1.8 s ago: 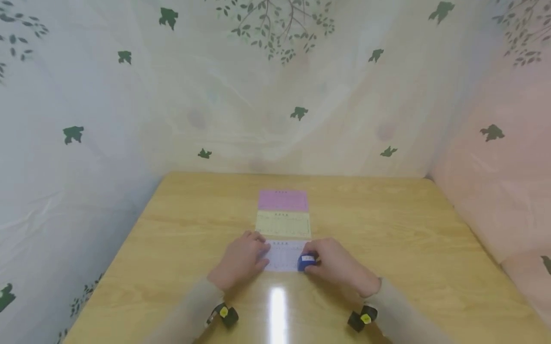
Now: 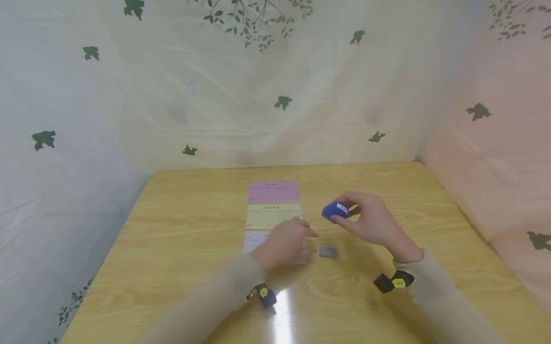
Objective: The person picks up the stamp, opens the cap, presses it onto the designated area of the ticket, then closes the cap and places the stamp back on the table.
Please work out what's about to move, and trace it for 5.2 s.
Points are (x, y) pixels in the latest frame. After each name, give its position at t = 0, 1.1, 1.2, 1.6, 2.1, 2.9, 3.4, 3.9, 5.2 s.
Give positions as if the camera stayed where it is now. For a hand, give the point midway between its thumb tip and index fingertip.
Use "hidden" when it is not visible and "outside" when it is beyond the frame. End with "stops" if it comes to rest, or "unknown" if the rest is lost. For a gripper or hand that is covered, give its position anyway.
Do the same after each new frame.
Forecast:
blue stamp: (335, 212) (373, 201) (379, 200) (391, 203) (389, 204) (378, 201) (360, 204) (348, 209) (334, 219)
small grey stamp cap: (328, 252) (333, 251) (333, 250) (332, 251) (322, 234) (307, 215) (310, 218) (311, 218) (319, 220)
left hand: (318, 243) (338, 248) (337, 247) (333, 252) (330, 233) (312, 216) (313, 219) (315, 219) (323, 221)
right hand: (333, 213) (371, 201) (378, 200) (391, 202) (388, 203) (379, 198) (360, 203) (347, 208) (333, 219)

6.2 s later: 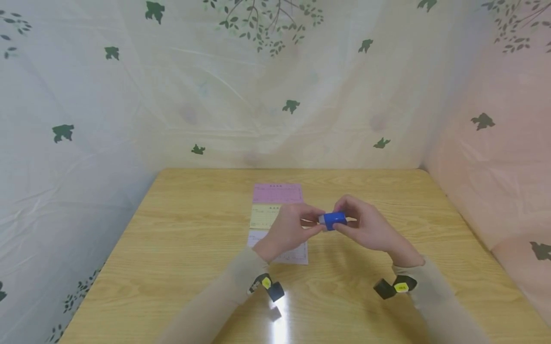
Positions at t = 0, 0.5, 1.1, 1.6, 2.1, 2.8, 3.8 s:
blue stamp: (335, 221) (335, 221) (331, 220) (336, 215) (338, 214) (356, 202) (365, 202)
small grey stamp cap: (321, 221) (322, 221) (318, 220) (326, 219) (329, 218) (349, 209) (359, 208)
left hand: (328, 221) (328, 221) (325, 220) (303, 213) (280, 210) (265, 209) (252, 209)
right hand: (334, 221) (333, 222) (330, 220) (335, 215) (337, 214) (351, 199) (361, 201)

